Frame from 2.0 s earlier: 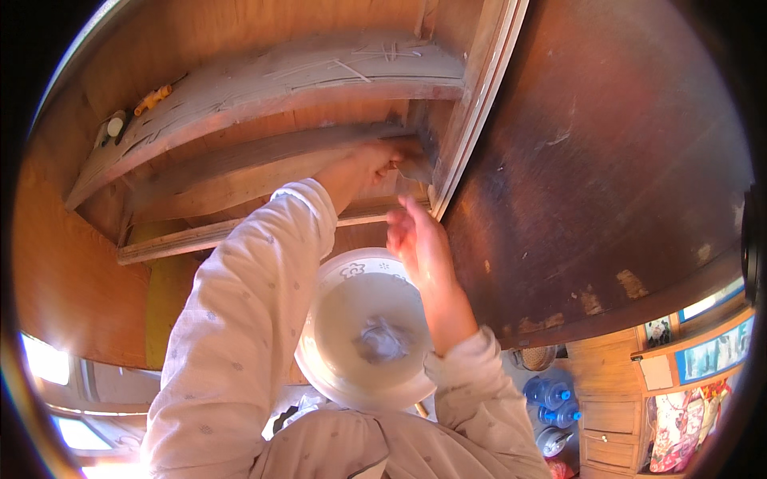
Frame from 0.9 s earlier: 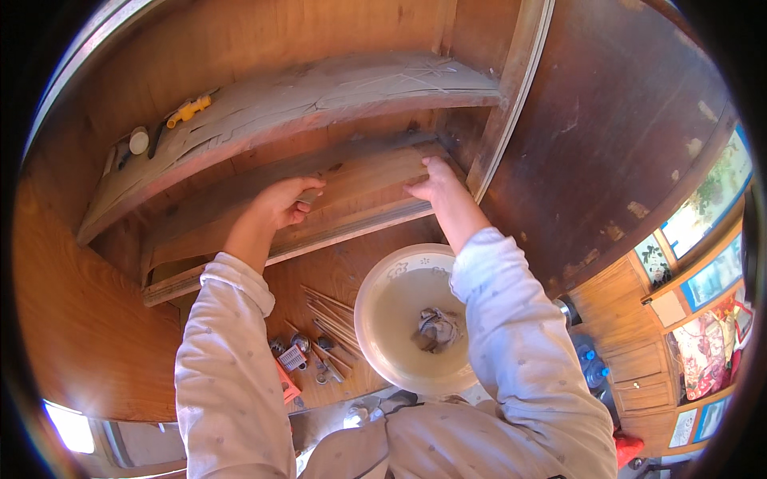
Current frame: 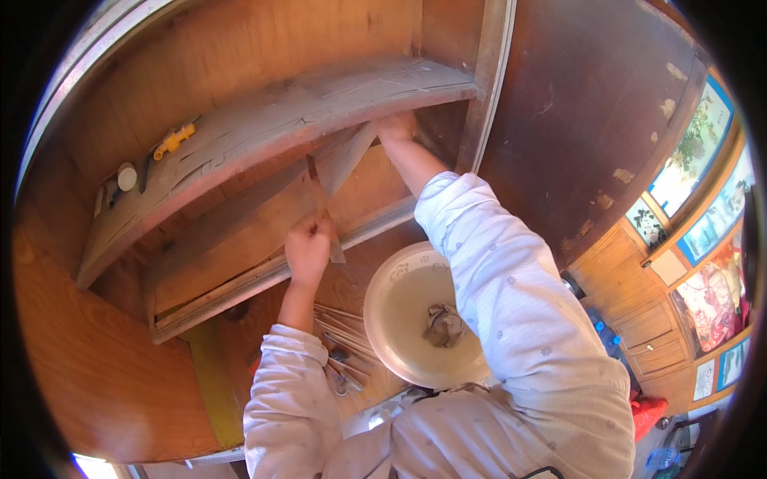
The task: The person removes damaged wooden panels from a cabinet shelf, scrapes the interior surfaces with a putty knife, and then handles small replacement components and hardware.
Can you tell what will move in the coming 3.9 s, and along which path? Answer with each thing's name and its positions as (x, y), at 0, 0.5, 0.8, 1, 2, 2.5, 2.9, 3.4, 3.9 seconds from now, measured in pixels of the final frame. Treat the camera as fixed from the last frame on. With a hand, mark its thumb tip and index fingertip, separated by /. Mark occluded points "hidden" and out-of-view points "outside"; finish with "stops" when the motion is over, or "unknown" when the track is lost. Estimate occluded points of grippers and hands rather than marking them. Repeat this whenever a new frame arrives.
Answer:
wide light wood veneer panel: (294, 213) (302, 203) (294, 219) (272, 243) (385, 294) (427, 366) outside outside outside
narrow brown wood strip: (322, 206) (327, 213) (299, 297) (273, 309) (251, 266) (346, 412) outside outside hidden
left hand: (329, 218)/(330, 232) (345, 234)/(349, 239) (345, 299)/(343, 296) (312, 308)/(308, 299) (314, 233)/(322, 238) (395, 387)/(407, 379) outside outside outside
right hand: (386, 108)/(393, 108) (441, 138)/(426, 142) (477, 151)/(449, 151) (487, 152)/(465, 147) (584, 183)/(557, 170) (599, 243)/(572, 223) (470, 375)/(436, 356) outside outside

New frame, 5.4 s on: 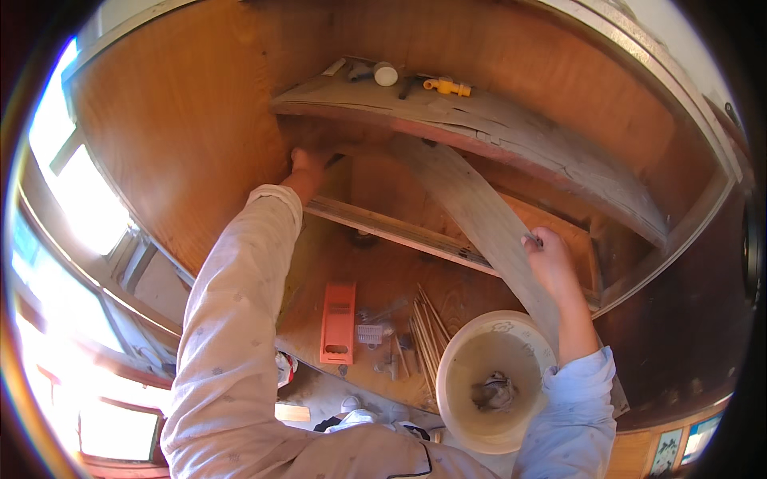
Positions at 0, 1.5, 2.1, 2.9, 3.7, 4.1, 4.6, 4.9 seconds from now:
long dusty gray veneer panel: (491, 228) (369, 337) outside hidden hidden hidden hidden hidden
short pale wood strip: hidden (339, 334) outside hidden hidden hidden hidden hidden
left hand: (324, 162)/(331, 145) (357, 361)/(372, 359) outside (328, 331)/(326, 308) (342, 180)/(338, 171) (351, 182)/(346, 172) stops
right hand: (525, 242)/(530, 244) (443, 336)/(448, 337) (279, 474)/(271, 459) (387, 332)/(383, 329) (393, 206)/(394, 204) (343, 169)/(350, 157) (351, 157)/(354, 152) (349, 156)/(350, 152)

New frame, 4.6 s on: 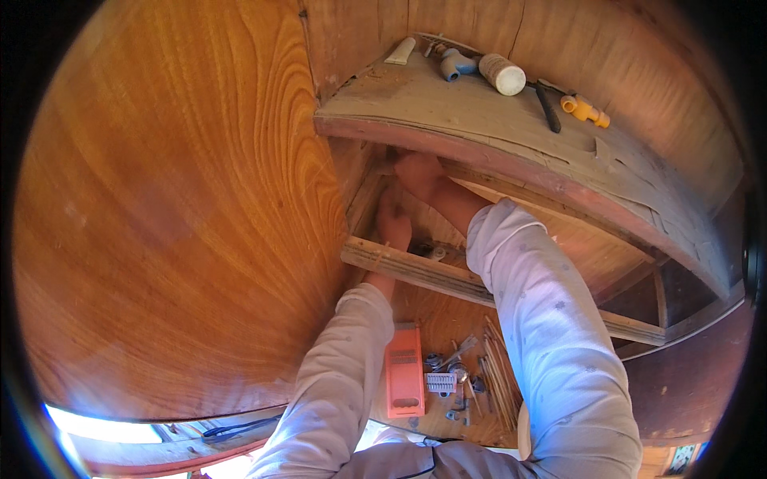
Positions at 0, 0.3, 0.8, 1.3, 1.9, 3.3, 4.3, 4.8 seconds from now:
long pale veneer strip: hidden hidden hidden hidden (486, 174) (644, 310) outside hidden
thin wood sliver: hidden hidden hidden hidden (336, 357) (309, 428) hidden hidden
left hand: (398, 208)/(392, 187) (400, 205)/(390, 187) (400, 206)/(390, 187) (398, 206)/(388, 187) (402, 208)/(388, 186) (426, 334)/(427, 329) outside outside
right hand: (400, 169)/(401, 162) (399, 170)/(399, 163) (398, 159)/(393, 153) (397, 153)/(392, 144) (453, 134)/(450, 129) (684, 355)/(685, 344) outside outside/(384, 477)

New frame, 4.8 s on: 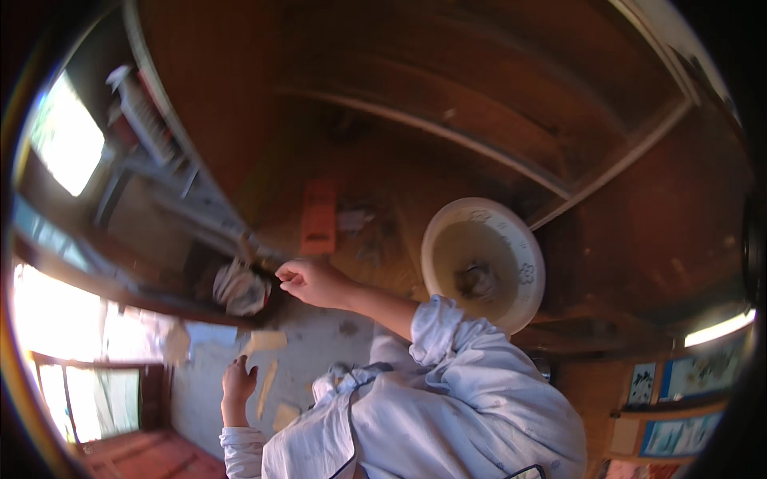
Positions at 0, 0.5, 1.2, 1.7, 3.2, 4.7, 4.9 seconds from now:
small nails and splinters: hidden hidden hidden hidden (490, 110) (376, 67) (370, 65)
left hand: (253, 369)/(244, 356) (446, 119)/(450, 114) (487, 101)/(485, 99) (533, 110)/(534, 111) (496, 105)/(501, 115) (370, 59)/(376, 61) (366, 57)/(372, 59)
right hand: (287, 285)/(284, 279) (531, 133)/(528, 128) (534, 127)/(542, 126) (546, 131)/(551, 125) (502, 113)/(500, 111) (538, 126)/(541, 123) (540, 127)/(542, 125)

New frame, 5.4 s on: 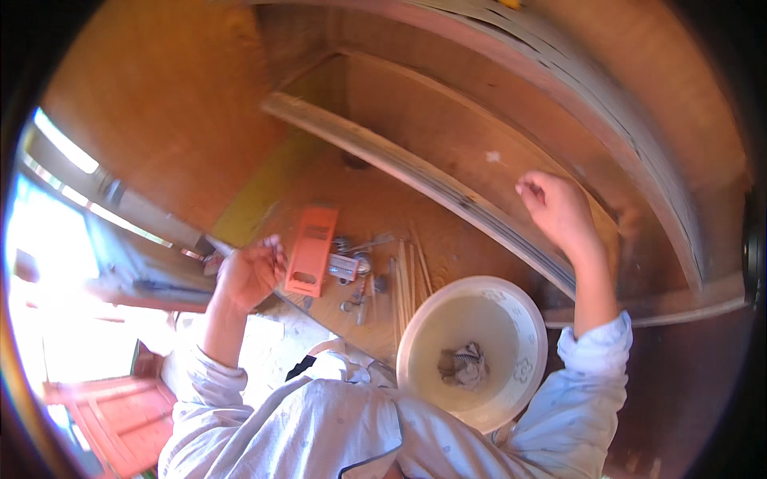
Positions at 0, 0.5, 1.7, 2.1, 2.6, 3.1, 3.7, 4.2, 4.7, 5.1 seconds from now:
small nails and splinters: (273, 251) (231, 364) (230, 317) (201, 317) hidden hidden hidden hidden hidden hidden
putty knife: hidden hidden (167, 171) (167, 171) (167, 171) (167, 171) (167, 171) (167, 171) (170, 168) (182, 204)
left hand: (267, 249)/(277, 242) (226, 357)/(227, 352) (226, 308)/(234, 306) (194, 309)/(199, 304) (150, 211)/(158, 200) (242, 93)/(246, 92) (177, 118)/(190, 116) (193, 379)/(184, 372) (192, 167)/(187, 162) (185, 165)/(182, 165)
right hand: (527, 191)/(529, 189) (356, 150)/(354, 144) (222, 311)/(223, 306) (248, 320)/(248, 320) (269, 316)/(268, 315) (251, 294)/(255, 289) (238, 298)/(245, 293) (218, 317)/(221, 312) (237, 304)/(242, 299) (231, 298)/(237, 291)

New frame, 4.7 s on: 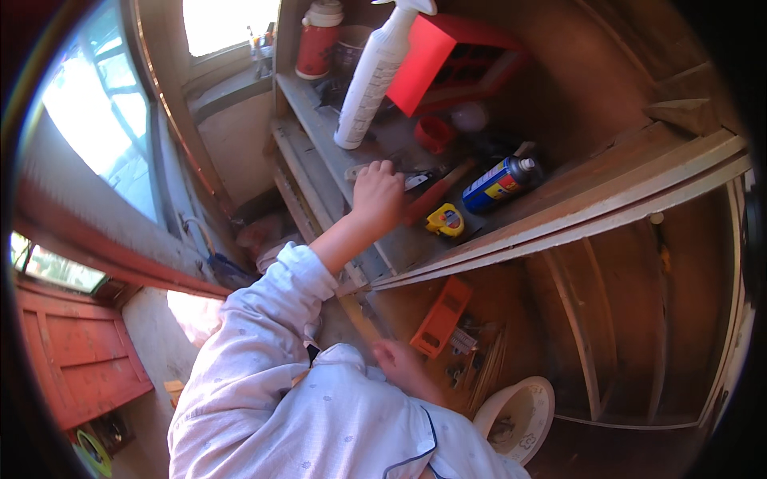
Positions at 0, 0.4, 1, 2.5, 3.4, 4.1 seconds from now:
putty knife: (374, 171) (387, 234) (404, 321) (610, 372) (608, 360) (615, 357)
left hand: (407, 195)/(401, 183) (372, 171)/(366, 165) (394, 357)/(385, 339) (504, 369)/(509, 366) (499, 372)/(504, 368) (498, 367)/(503, 363)
right hand: (378, 354)/(377, 347) (372, 344)/(372, 336) (415, 381)/(408, 369) (608, 370)/(608, 369) (605, 357)/(603, 360) (615, 354)/(611, 355)

